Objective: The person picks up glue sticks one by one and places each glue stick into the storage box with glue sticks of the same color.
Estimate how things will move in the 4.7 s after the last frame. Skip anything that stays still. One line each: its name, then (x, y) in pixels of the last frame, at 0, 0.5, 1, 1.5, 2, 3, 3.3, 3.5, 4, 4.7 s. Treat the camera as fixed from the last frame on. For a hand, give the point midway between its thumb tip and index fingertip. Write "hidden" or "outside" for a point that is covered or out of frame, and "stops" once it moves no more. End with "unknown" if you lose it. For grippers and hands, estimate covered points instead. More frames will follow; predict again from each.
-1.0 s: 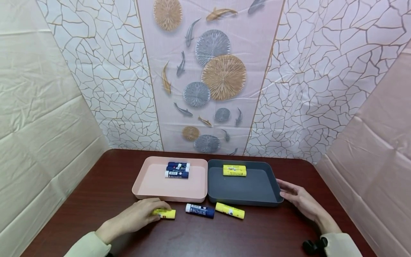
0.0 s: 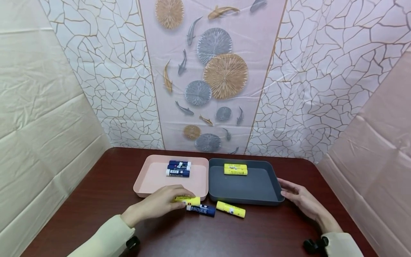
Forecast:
yellow glue stick: (187, 201) (204, 197) (210, 189) (217, 182) (228, 176) (232, 169) (234, 170) stops
left hand: (195, 199) (212, 194) (218, 186) (227, 181) (241, 177) (246, 170) (247, 173) (246, 174) stops

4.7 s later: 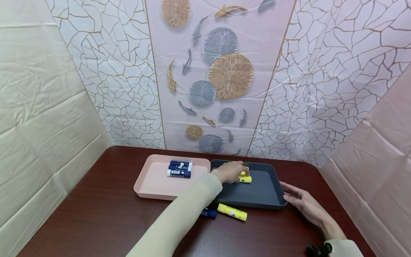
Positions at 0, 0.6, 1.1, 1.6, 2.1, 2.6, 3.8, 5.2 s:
yellow glue stick: (243, 179) (242, 199) stops
blue glue stick: (207, 213) (207, 213) (207, 213) (207, 213) (207, 213) (207, 213) (200, 218) (197, 196)
left hand: (248, 179) (250, 174) (247, 173) (232, 176) (219, 188) (213, 204) (207, 216) (203, 195)

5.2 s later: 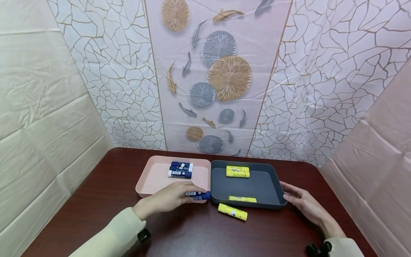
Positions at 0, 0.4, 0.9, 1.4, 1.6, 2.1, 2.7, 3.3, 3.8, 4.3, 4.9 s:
blue glue stick: (197, 195) (191, 182) (185, 174) (180, 171) (180, 172) (182, 173) (183, 177) (183, 178) (183, 179) (183, 179) (177, 191)
left hand: (204, 195) (198, 182) (191, 174) (187, 170) (186, 173) (187, 173) (187, 176) (185, 177) (185, 177) (186, 177) (195, 174)

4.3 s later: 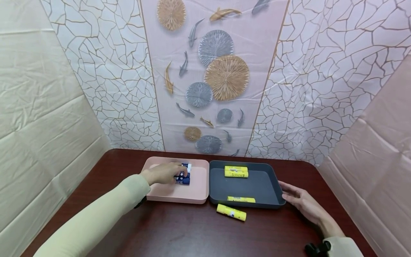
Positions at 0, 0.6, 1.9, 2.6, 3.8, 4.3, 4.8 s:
blue glue stick: (181, 181) (171, 195) stops
yellow glue stick: (231, 212) (231, 212) (232, 212) (233, 216) (232, 222) (234, 217) (236, 211)
left hand: (184, 178) (194, 175) (235, 209) (239, 215) (238, 221) (240, 216) (242, 211)

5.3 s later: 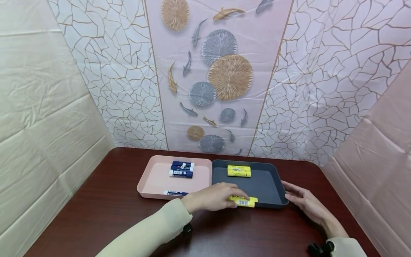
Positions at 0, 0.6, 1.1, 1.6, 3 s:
yellow glue stick: (241, 202) (242, 193) (246, 182) (246, 174) (244, 180)
left hand: (247, 201) (247, 194) (251, 183) (251, 174) (248, 179)

